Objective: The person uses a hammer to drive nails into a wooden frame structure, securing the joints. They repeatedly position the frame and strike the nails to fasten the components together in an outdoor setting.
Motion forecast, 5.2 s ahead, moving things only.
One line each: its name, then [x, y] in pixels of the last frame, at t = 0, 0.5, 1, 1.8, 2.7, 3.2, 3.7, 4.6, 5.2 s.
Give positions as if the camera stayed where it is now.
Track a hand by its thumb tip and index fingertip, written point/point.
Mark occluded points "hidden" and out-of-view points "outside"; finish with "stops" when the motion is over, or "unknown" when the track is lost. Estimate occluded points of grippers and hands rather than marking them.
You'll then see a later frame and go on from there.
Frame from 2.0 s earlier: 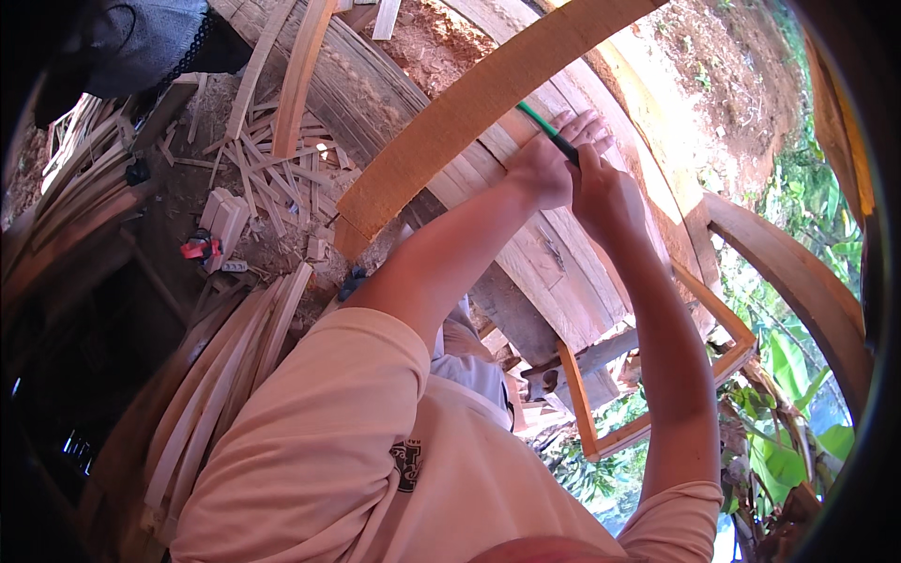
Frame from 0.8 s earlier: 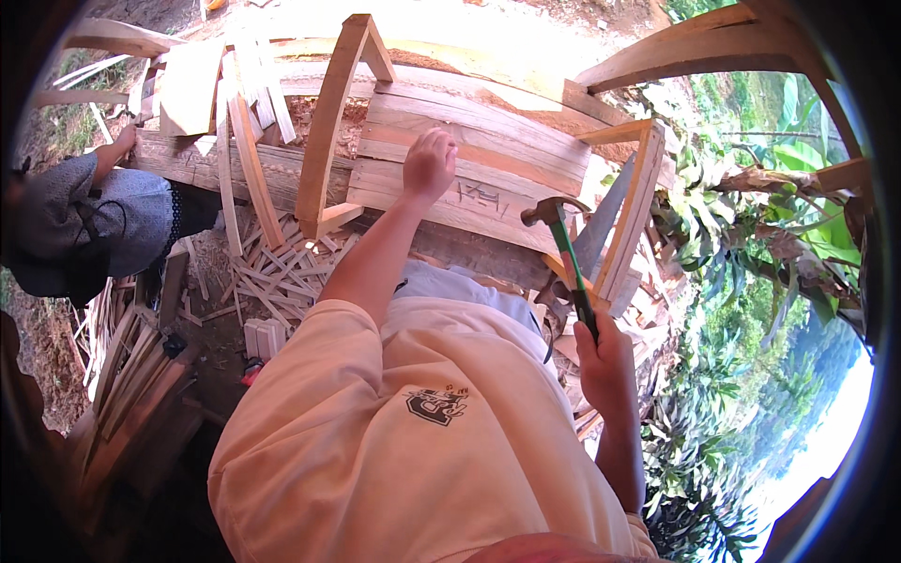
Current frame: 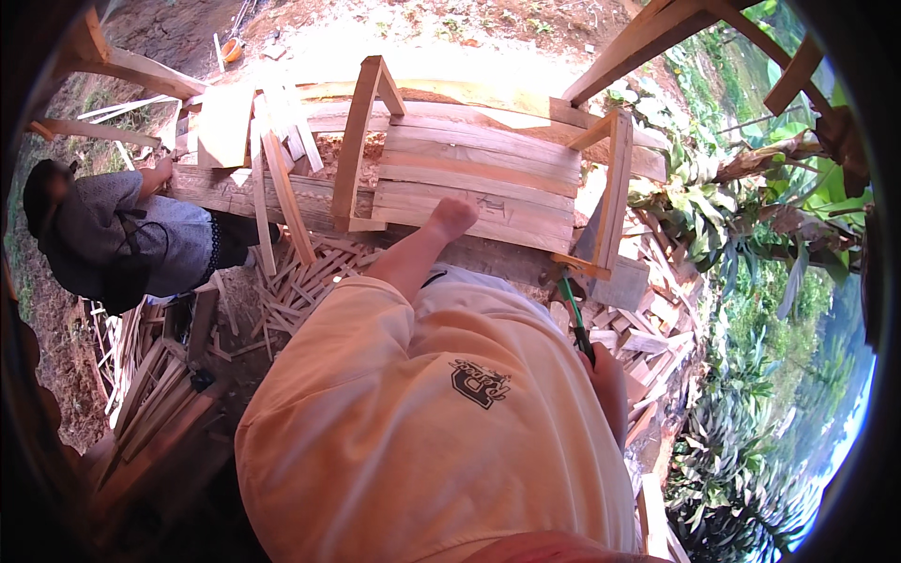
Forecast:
claw hammer with green and black handle: [573, 307] [569, 311] [565, 290] [507, 172] [517, 175] [514, 177] [534, 203] [529, 209] [529, 209]
small metal nail: hidden hidden hidden [243, 192] [397, 139] [395, 136] hidden hidden hidden
left hand: [467, 212]/[467, 212] [469, 212]/[470, 208] [460, 203]/[459, 202] [253, 193]/[247, 188] [396, 141]/[397, 140] [401, 145]/[400, 142] [449, 176]/[448, 166] [442, 174]/[443, 156] [442, 165]/[457, 163]
right hand: [577, 352]/[589, 357] [573, 351]/[584, 355] [567, 336]/[576, 338] [513, 208]/[519, 205] [524, 215]/[531, 210] [520, 216]/[527, 213] [537, 233]/[534, 244] [580, 190]/[597, 199] [583, 182]/[602, 195]

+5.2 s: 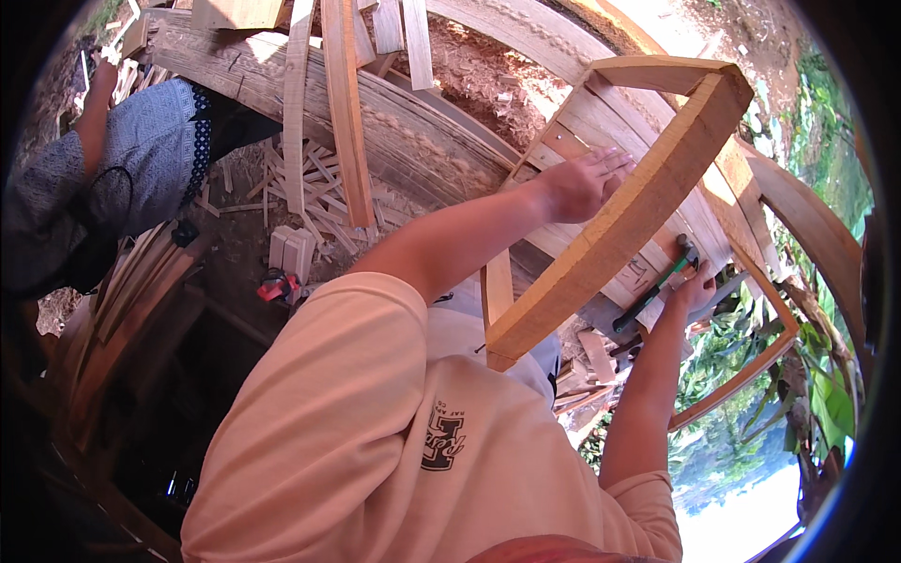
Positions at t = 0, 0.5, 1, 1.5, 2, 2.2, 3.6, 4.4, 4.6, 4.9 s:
claw hammer with green and black handle: [659, 284] [659, 284] [659, 284] [659, 284] [659, 284] [665, 273] [709, 311] stops
right hand: [707, 259]/[708, 271] [708, 259]/[707, 271] [706, 260]/[710, 273] [705, 262]/[709, 277] [689, 269]/[700, 284] [633, 275]/[648, 284] [699, 322]/[698, 321] [701, 324]/[700, 326] [702, 321]/[699, 324] [704, 317]/[701, 320]

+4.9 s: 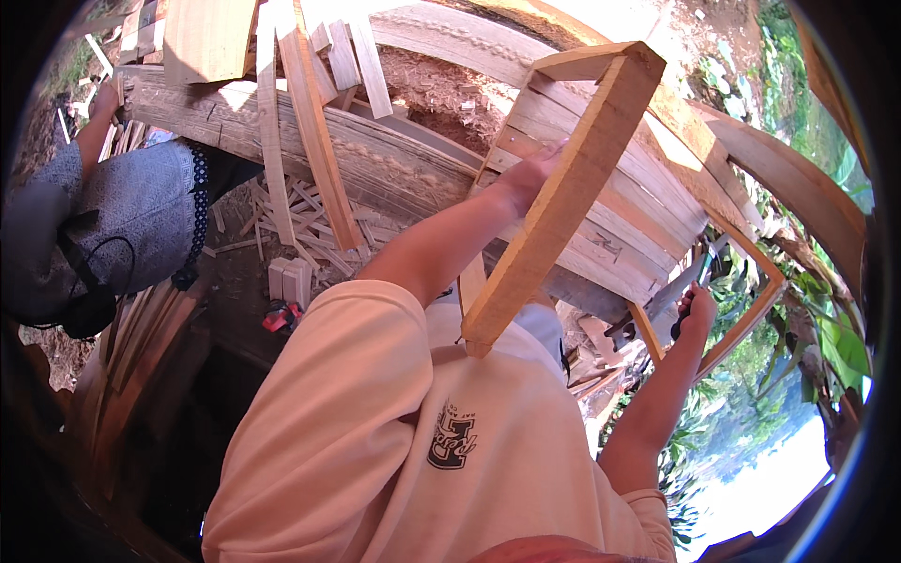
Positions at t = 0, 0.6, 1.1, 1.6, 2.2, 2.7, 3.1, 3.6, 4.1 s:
claw hammer with green and black handle: [700, 276] [655, 274] [606, 331] [619, 355] [630, 377] [665, 388] [617, 394] [625, 250] [593, 139]
small metal nail: hidden hidden hidden hidden [607, 215] [610, 292] [430, 244] [493, 103] [517, 96]
left hand: [553, 163]/[574, 162] [537, 153]/[536, 151] [268, 111]/[257, 112] outside [606, 223]/[602, 214] [607, 298]/[606, 294] [460, 243]/[447, 241] [497, 100]/[492, 98] [518, 100]/[513, 96]
right hand: [694, 279]/[691, 283] [627, 287]/[630, 282] [585, 345]/[582, 337] [597, 358]/[592, 347] [619, 389]/[614, 388] [662, 401]/[663, 398] [618, 416]/[621, 402] [624, 290]/[633, 263] [600, 219]/[613, 192]

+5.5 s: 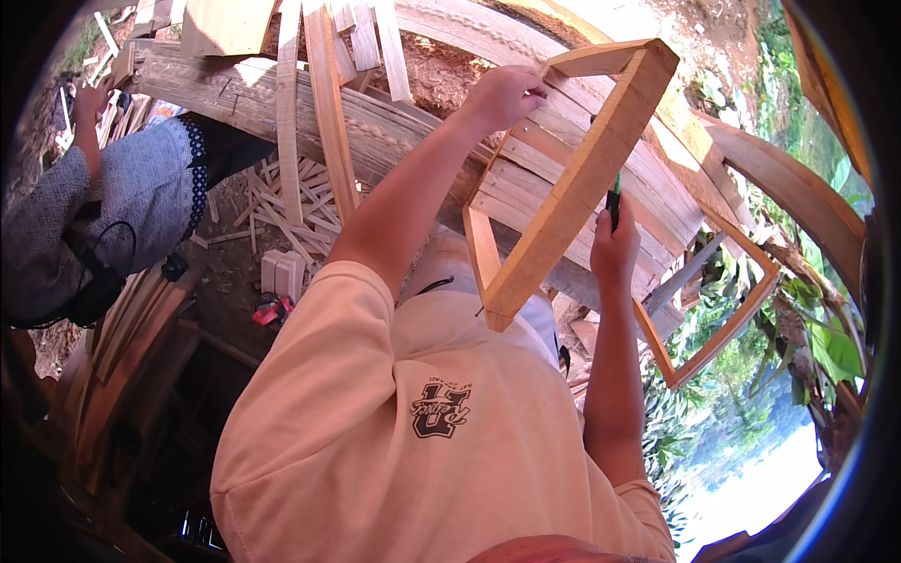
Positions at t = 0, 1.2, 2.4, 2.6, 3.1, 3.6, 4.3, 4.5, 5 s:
claw hammer with green and black handle: [617, 186] [591, 125] [591, 125] [588, 123] [590, 135] [640, 209] [592, 124] [590, 123] [614, 145]
left hand: [545, 103]/[542, 96] [542, 106]/[539, 101] [543, 107]/[539, 102] [543, 107]/[539, 102] [541, 105]/[540, 99] [489, 207]/[485, 164] [570, 186]/[575, 177] [570, 179]/[573, 167] [606, 147]/[605, 106]
right hand: [604, 215]/[614, 189] [589, 198]/[586, 169] [588, 195]/[584, 173] [591, 193]/[589, 167] [593, 204]/[602, 173] [625, 246]/[629, 235] [606, 165]/[608, 142] [607, 164]/[607, 141] [622, 196]/[624, 165]

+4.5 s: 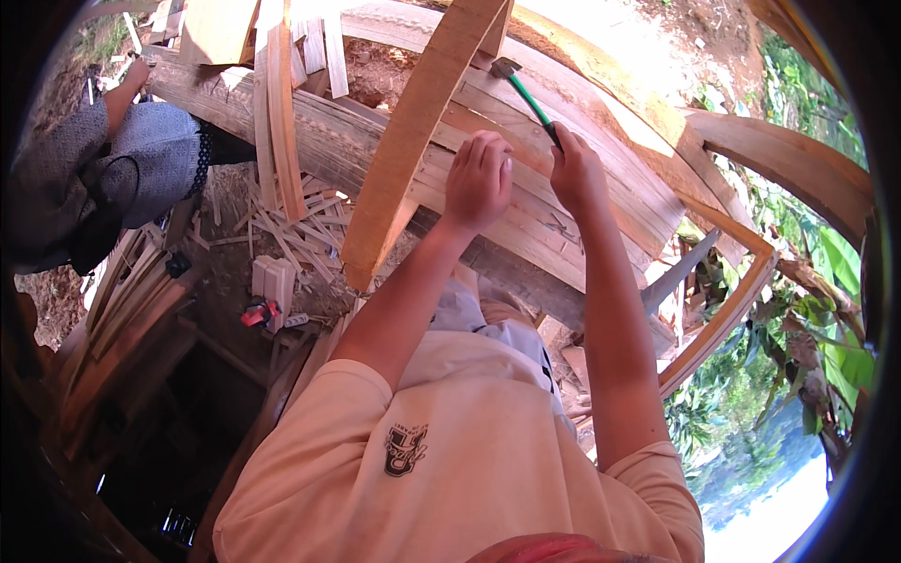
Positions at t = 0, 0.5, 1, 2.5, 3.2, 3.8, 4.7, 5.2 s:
claw hammer with green and black handle: [534, 106] [545, 116] [529, 127] [535, 109] [540, 99] [538, 107] [542, 99] [555, 85]
left hand: [509, 162]/[508, 147] [557, 132]/[551, 88] [569, 137]/[561, 95] [554, 124]/[556, 94] [561, 123]/[563, 93] [561, 124]/[560, 96] [556, 120]/[557, 87] [560, 128]/[560, 96]
right hand: [556, 148]/[555, 124] [560, 170]/[562, 138] [542, 157]/[543, 125] [549, 172]/[545, 164] [556, 160]/[552, 148] [566, 160]/[559, 145] [558, 164]/[551, 157] [557, 172]/[552, 163]

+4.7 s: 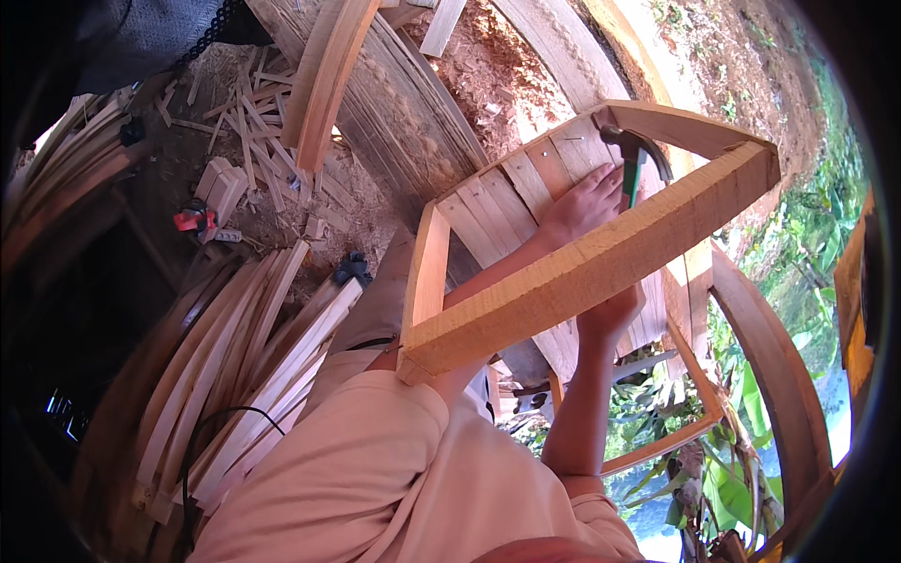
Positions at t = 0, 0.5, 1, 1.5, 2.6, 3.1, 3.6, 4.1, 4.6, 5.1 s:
claw hammer with green and black handle: [628, 191] [648, 187] [603, 189] [620, 197] [607, 193] [600, 179] [655, 170] [628, 181] [634, 182] [627, 178]
right hand: [605, 260]/[601, 249] [599, 265]/[598, 253] [592, 260]/[595, 249] [598, 264]/[600, 248] [598, 271]/[598, 255] [603, 274]/[604, 268] [622, 265]/[622, 261] [613, 263]/[615, 254] [609, 261]/[608, 250] [597, 257]/[598, 244]

